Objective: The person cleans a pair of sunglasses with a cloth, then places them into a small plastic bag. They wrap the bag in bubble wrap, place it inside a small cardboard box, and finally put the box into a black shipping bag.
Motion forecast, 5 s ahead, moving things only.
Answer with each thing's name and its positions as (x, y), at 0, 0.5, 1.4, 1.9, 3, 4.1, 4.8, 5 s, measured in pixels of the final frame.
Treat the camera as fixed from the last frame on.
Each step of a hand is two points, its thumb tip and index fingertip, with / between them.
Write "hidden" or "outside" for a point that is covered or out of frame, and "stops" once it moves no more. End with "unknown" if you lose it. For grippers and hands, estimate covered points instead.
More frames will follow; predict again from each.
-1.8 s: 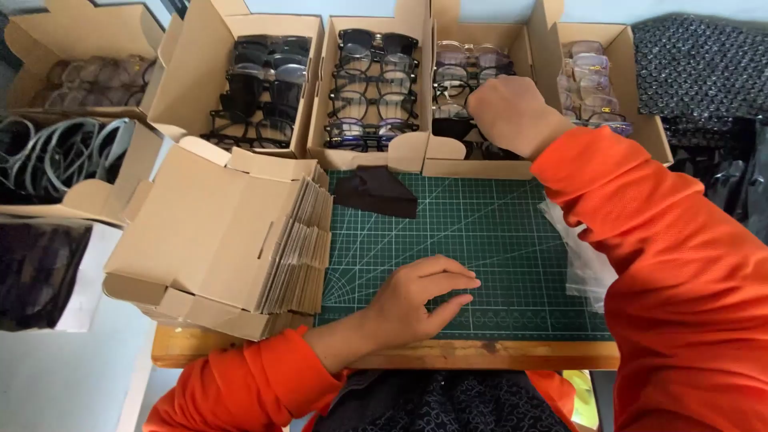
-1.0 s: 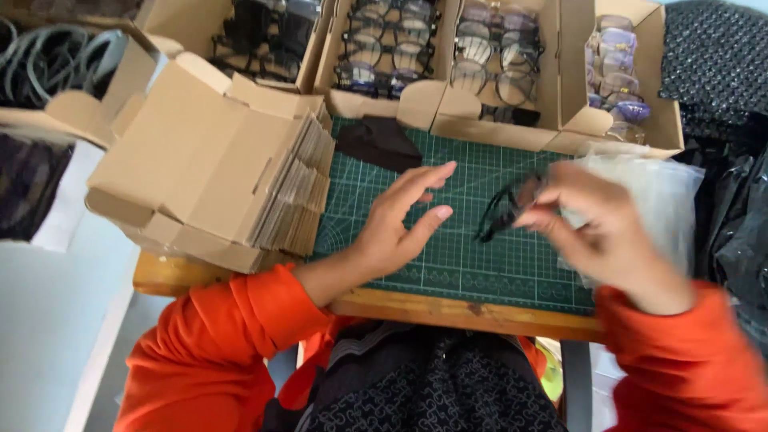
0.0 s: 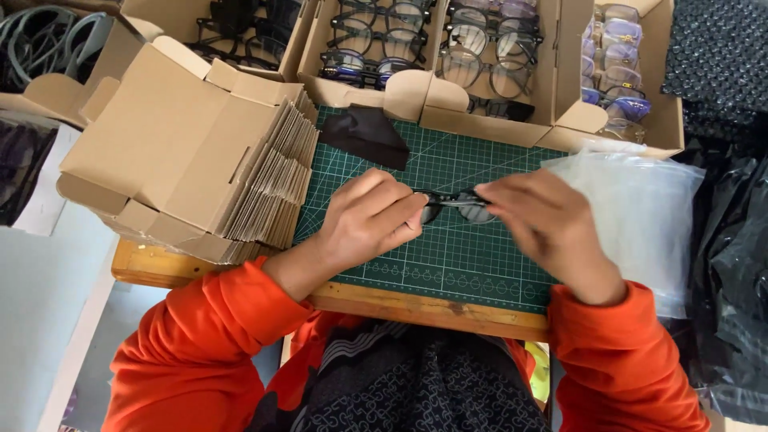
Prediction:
black sunglasses: (454, 204) (457, 197) (464, 176) (464, 211) (467, 201) (490, 185) (454, 213) (473, 250)
left hand: (419, 200)/(425, 201) (430, 212)/(433, 193) (391, 188)/(410, 191) (396, 177)/(409, 166) (389, 172)/(403, 171) (465, 266)/(465, 248) (396, 181)/(400, 175) (412, 209)/(413, 207)
right hand: (488, 200)/(477, 192) (502, 195)/(493, 191) (533, 207)/(535, 210) (540, 187)/(548, 172) (542, 185)/(538, 179) (464, 253)/(465, 244) (529, 254)/(517, 248) (560, 193)/(574, 149)

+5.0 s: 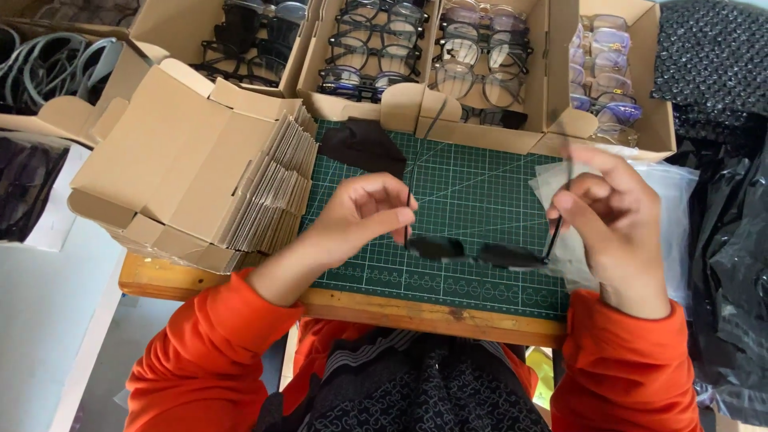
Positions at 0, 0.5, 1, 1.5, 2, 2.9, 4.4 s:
black sunglasses: (473, 252) (472, 240) (459, 243) (349, 190) (331, 210) (448, 229) (462, 230)
black cleaning cloth: (364, 145) (364, 145) (364, 145) (364, 145) (359, 134) (459, 202) (481, 205)
left hand: (411, 213)/(413, 211) (397, 193)/(407, 203) (411, 211)/(404, 201) (314, 139)/(310, 133) (316, 145)/(309, 140) (440, 156)/(439, 147) (476, 227)/(475, 189)
right hand: (556, 194)/(567, 152) (523, 191)/(513, 170) (537, 224)/(586, 160) (465, 222)/(456, 207) (379, 150)/(376, 143) (446, 204)/(470, 178) (481, 200)/(503, 208)

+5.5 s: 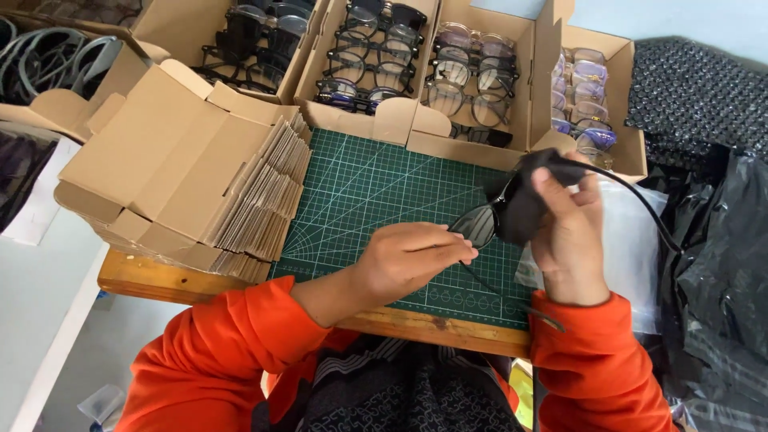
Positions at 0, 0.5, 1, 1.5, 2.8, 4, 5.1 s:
black sunglasses: (498, 208) (499, 212) (492, 214) (495, 213) (498, 217) (499, 224) (500, 227)
black cleaning cloth: (530, 194) (531, 186) (514, 194) (521, 197) (524, 197) (522, 206) (526, 215)
left hand: (464, 253)/(478, 252) (465, 255)/(477, 258) (459, 254)/(472, 256) (462, 252)/(476, 256) (463, 262)/(477, 264) (471, 267)/(484, 267) (472, 275)/(484, 276)
right hand: (538, 169)/(566, 155) (534, 177)/(581, 133) (509, 208)/(540, 144) (538, 172)/(553, 156) (537, 180)/(578, 140) (507, 204)/(538, 144) (510, 220)/(548, 142)

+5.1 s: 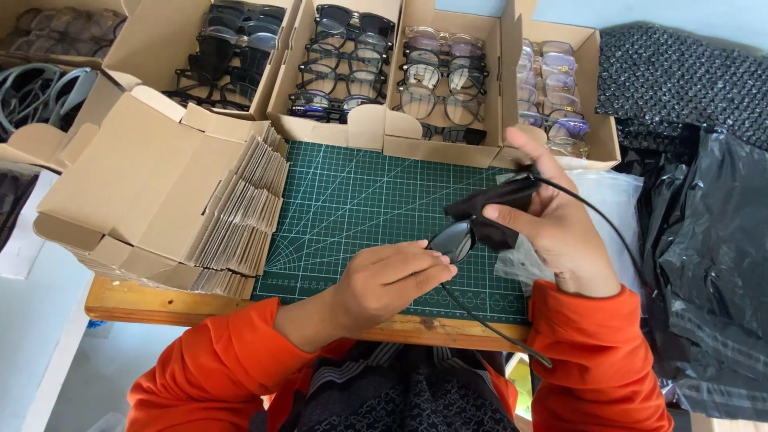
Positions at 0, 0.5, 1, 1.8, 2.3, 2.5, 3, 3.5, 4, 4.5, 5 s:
black sunglasses: (473, 223) (473, 215) (472, 218) (465, 224) (456, 230) (454, 227) (458, 229) (457, 228) (425, 194) (421, 196) (440, 210)
black cleaning cloth: (493, 210) (518, 188) (503, 196) (484, 206) (475, 216) (474, 216) (478, 213) (477, 211) (491, 202) (441, 228) (444, 228)
left hand: (445, 273)/(457, 274) (442, 269)/(453, 270) (444, 270)/(455, 271) (445, 277)/(446, 279) (432, 283)/(436, 282) (429, 278)/(432, 279) (431, 286)/(438, 282) (433, 283)/(438, 281) (411, 265)/(414, 261) (417, 271)/(426, 265) (442, 281)/(435, 272)
right hand: (485, 216)/(516, 137) (516, 173)/(556, 121) (494, 186)/(530, 130) (479, 197)/(488, 149) (461, 220)/(466, 175) (468, 221)/(468, 177) (469, 204)/(476, 174) (471, 205)/(482, 143) (508, 190)/(511, 127) (432, 240)/(457, 154) (416, 235)/(465, 157)

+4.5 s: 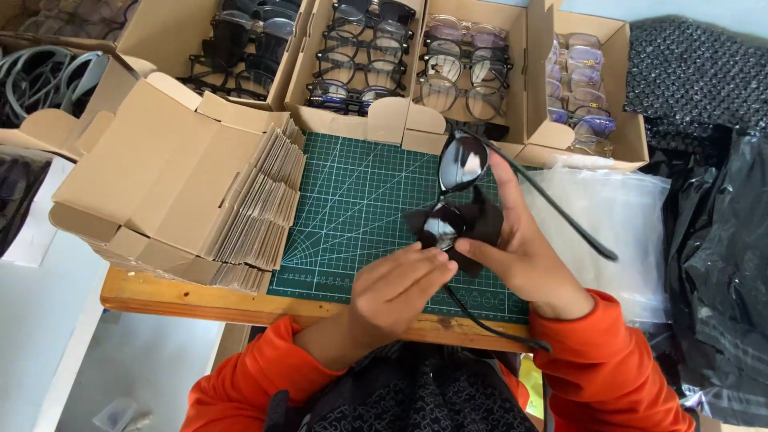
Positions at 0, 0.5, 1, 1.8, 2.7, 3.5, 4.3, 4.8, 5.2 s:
black sunglasses: (451, 196) (469, 210) (450, 200) (462, 200) (461, 202) (468, 204) (475, 203) stops
black cleaning cloth: (468, 228) (472, 228) (462, 222) (459, 226) (459, 236) (459, 235) (465, 235) (451, 227) (457, 231)
left hand: (445, 273)/(454, 267) (469, 284)/(464, 274) (464, 272)/(459, 267) (462, 257)/(466, 262) (457, 260)/(460, 264) (465, 267)/(470, 266) (463, 276)/(467, 268) (458, 267)/(463, 257) (455, 264)/(464, 256)
right hand: (459, 240)/(488, 152) (442, 235)/(497, 154) (456, 222)/(494, 159) (461, 214)/(456, 211) (450, 226)/(453, 252) (444, 231)/(459, 199) (446, 229)/(491, 188) (446, 229)/(437, 219) (457, 215)/(451, 226)

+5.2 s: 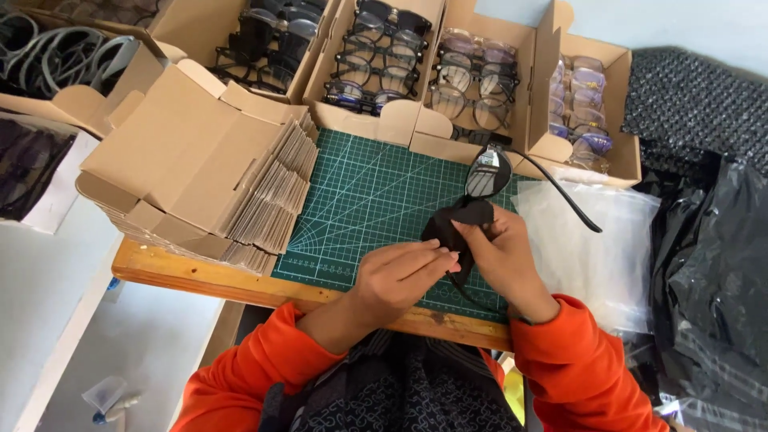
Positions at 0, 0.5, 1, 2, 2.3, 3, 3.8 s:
right hand: (457, 214)/(451, 225) (457, 214)/(455, 210) (444, 237)/(438, 221) (452, 230)/(449, 218) (468, 220)/(461, 234) (445, 236)/(445, 223) (441, 234)/(436, 223)

